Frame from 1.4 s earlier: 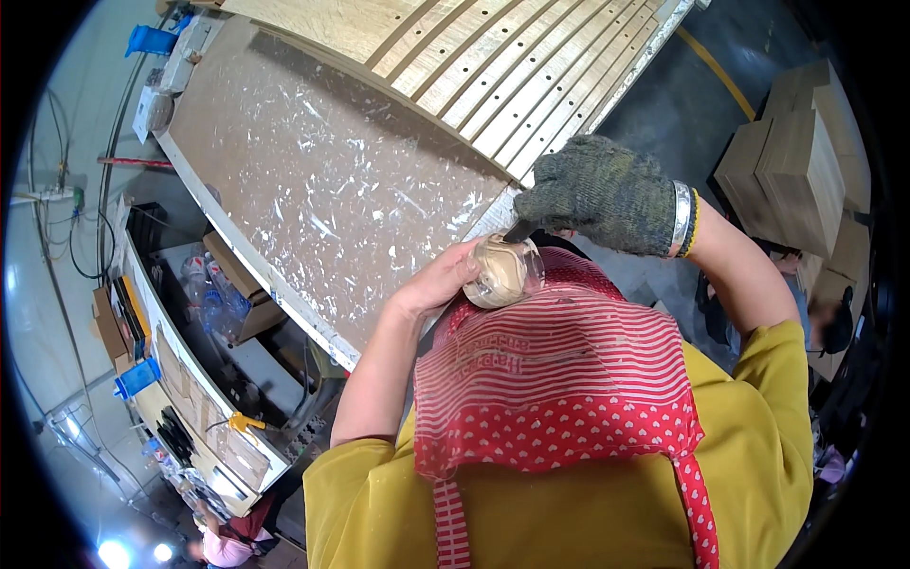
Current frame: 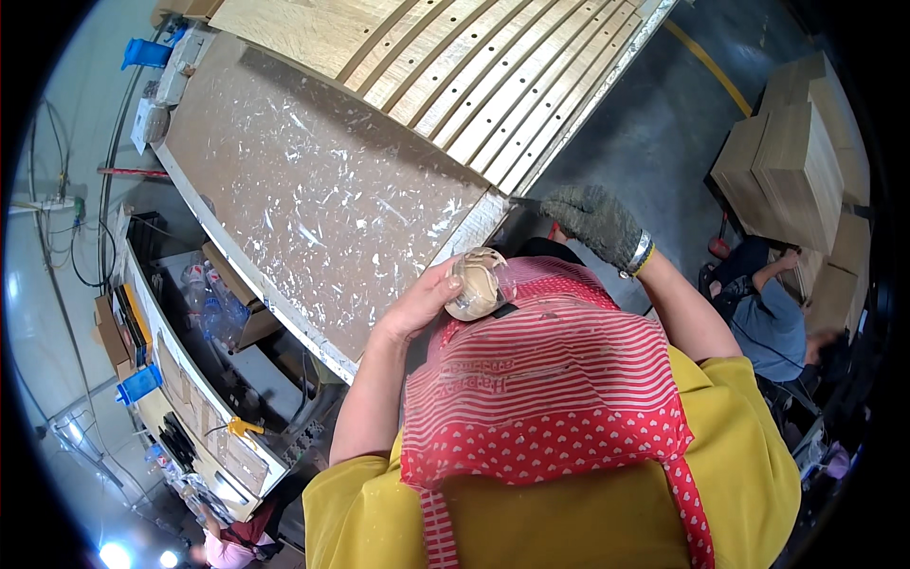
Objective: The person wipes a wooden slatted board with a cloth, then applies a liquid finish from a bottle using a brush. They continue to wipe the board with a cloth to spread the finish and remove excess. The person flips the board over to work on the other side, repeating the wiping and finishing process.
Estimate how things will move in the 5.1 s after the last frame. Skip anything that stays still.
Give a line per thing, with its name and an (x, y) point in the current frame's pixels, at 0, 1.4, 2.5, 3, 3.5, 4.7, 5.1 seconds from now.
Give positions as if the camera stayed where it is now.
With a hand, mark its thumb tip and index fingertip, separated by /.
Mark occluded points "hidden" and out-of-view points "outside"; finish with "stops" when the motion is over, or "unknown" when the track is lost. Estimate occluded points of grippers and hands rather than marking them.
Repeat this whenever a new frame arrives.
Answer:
clear plastic cup of wood filler: (479, 283) (462, 246) (670, 87) (689, 41) outside hidden hidden
narrow metal scraper blade: (528, 205) (551, 201) (707, 31) outside outside hidden hidden
left hand: (466, 278)/(488, 260) (453, 256)/(463, 212) (687, 115)/(641, 66) (693, 77)/(662, 18) outside outside unknown
right hand: (555, 222)/(545, 213) (583, 221)/(566, 193) (728, 80)/(713, 60) (703, 56)/(687, 9) outside unknown

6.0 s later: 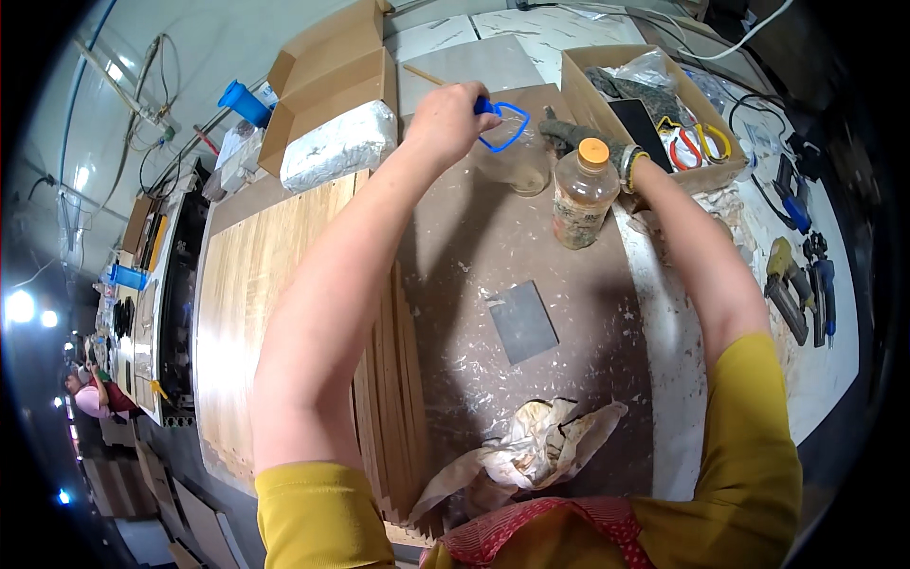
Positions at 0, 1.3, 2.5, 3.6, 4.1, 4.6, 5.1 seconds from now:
narrow metal scraper blade: hidden (735, 255) (566, 440) (575, 478) (616, 485) (609, 507) (598, 501)
clear plastic bottle with blue cap: (508, 145) (523, 173) stops
stained white cloth: (537, 448) (537, 448) (539, 441) (573, 449) (527, 440) (613, 451) (518, 411)
left hand: (496, 119)/(480, 102) (285, 415)/(279, 388) (514, 456)/(499, 425) (554, 464)/(541, 437) (521, 443)/(522, 424) (604, 476)/(594, 445) (486, 408)/(524, 392)
right hand: (558, 152)/(542, 129) (750, 271)/(741, 267) (595, 445)/(588, 435) (597, 485)/(588, 474) (638, 497)/(635, 492) (596, 538)/(597, 517) (618, 502)/(610, 517)

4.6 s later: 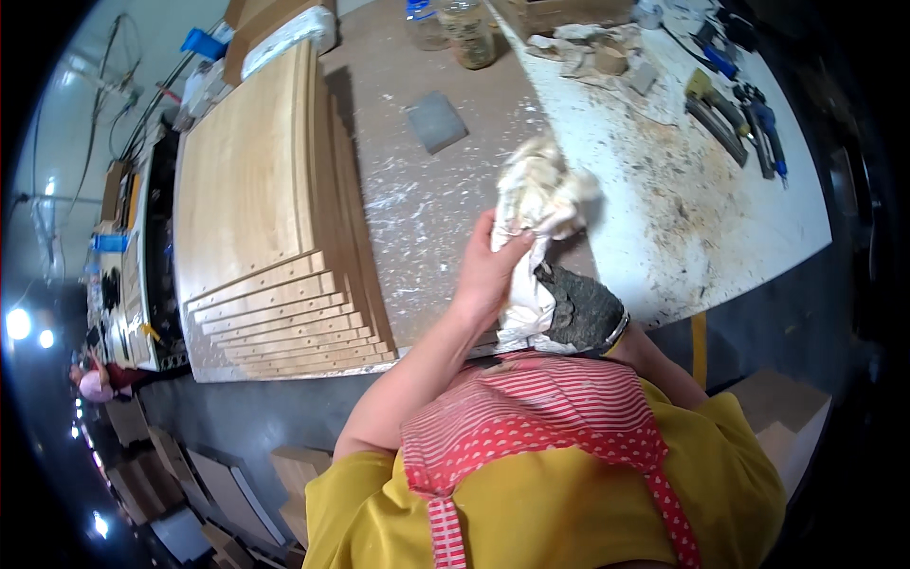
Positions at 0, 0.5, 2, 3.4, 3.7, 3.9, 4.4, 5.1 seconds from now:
stained white cloth: (537, 213) (437, 170) (268, 255) (244, 330) (339, 313) (266, 326) (218, 324) (295, 380)
left hand: (531, 233)/(517, 209) (405, 169)/(438, 157) (207, 228)/(203, 201) (215, 229)/(220, 198) (223, 220)/(227, 188) (219, 216)/(230, 189) (223, 206)/(230, 181) (214, 217)/(221, 187)
right hand: (544, 319)/(532, 275) (564, 287)/(558, 303) (261, 273)/(227, 243) (242, 354)/(222, 337) (315, 328)/(318, 312) (261, 360)/(250, 341) (223, 358)/(208, 339) (278, 386)/(280, 370)

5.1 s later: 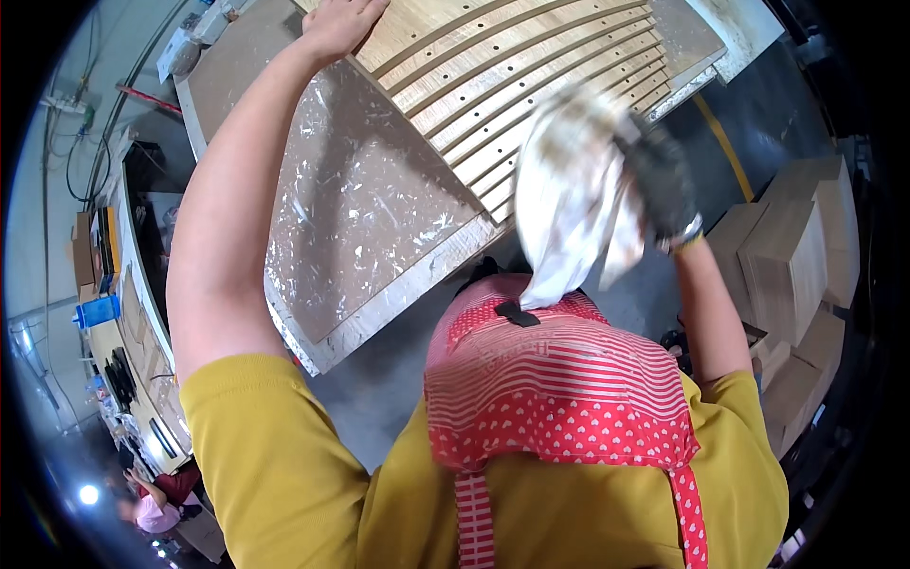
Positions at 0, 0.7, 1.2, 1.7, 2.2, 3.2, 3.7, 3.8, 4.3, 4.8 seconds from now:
stained white cloth: (572, 192) (535, 184) (466, 233) (501, 190) (564, 203) (494, 187) (614, 150) (636, 111) (586, 147) (581, 154)
left hand: (378, 3)/outside (379, 3)/outside (373, 6)/outside (373, 3)/outside (372, 5)/outside (361, 8)/outside stops
right hand: (612, 150)/(603, 126) (553, 198)/(540, 186) (507, 241)/(498, 229) (526, 208)/(519, 181) (580, 175)/(572, 161) (513, 211)/(505, 186) (592, 149)/(596, 118) (597, 145)/(605, 115) (581, 171)/(576, 162) (579, 173)/(579, 146)

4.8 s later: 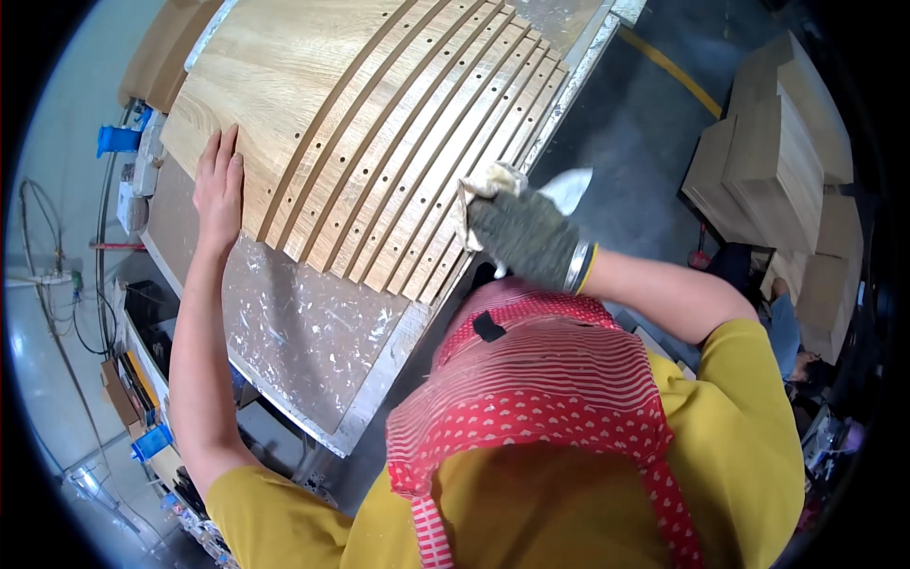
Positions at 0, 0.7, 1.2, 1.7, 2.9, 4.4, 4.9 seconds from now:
stained white cloth: (491, 196) (551, 107) (613, 87) (543, 77) (544, 4) outside outside
left hand: (232, 156)/(230, 128) (232, 162)/(231, 132) (232, 166)/(230, 135) (231, 169)/(227, 138) (234, 182)/(232, 153) (164, 126)/(170, 126) (221, 99)/(238, 115)
right hand: (496, 217)/(486, 189) (549, 129)/(547, 113) (620, 59)/(612, 49) (564, 97)/(548, 78) outside (241, 28)/(235, 22) (235, 76)/(244, 71)

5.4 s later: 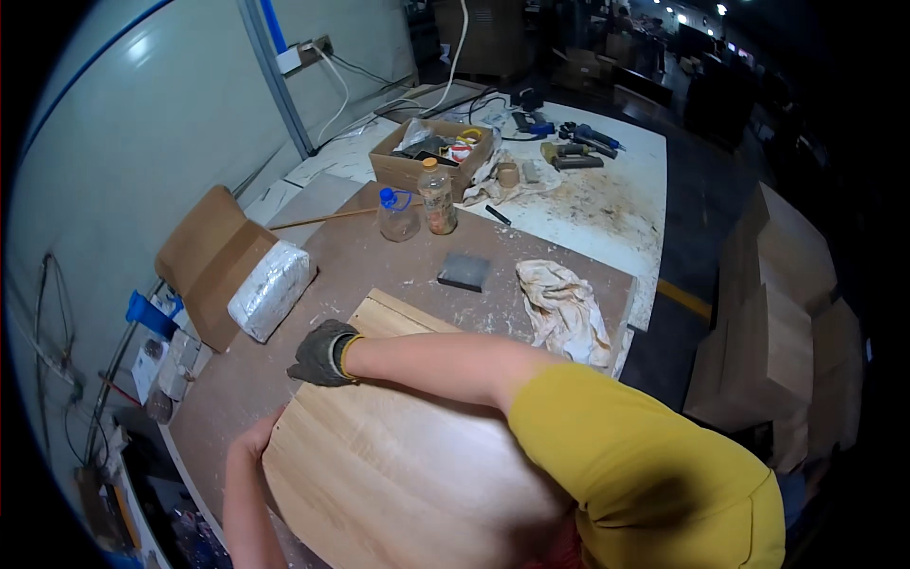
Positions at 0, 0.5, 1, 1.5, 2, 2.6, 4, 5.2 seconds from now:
stack of drilled wooden boards: (412, 448) (414, 428) (417, 426) (416, 425) (375, 433) (392, 433) (413, 418) (423, 431)
left hand: (289, 403)/(303, 414) (242, 417)/(268, 431) (260, 436)/(281, 432) (262, 452)/(279, 448) (273, 523)/(283, 515) outside unknown
right hand: (298, 374)/(309, 358) (634, 379)/(630, 374) (555, 491)/(560, 485) (556, 483)/(559, 477) (499, 407)/(512, 422) (487, 322)/(484, 317) (507, 367)/(488, 347) (508, 336)/(486, 328)

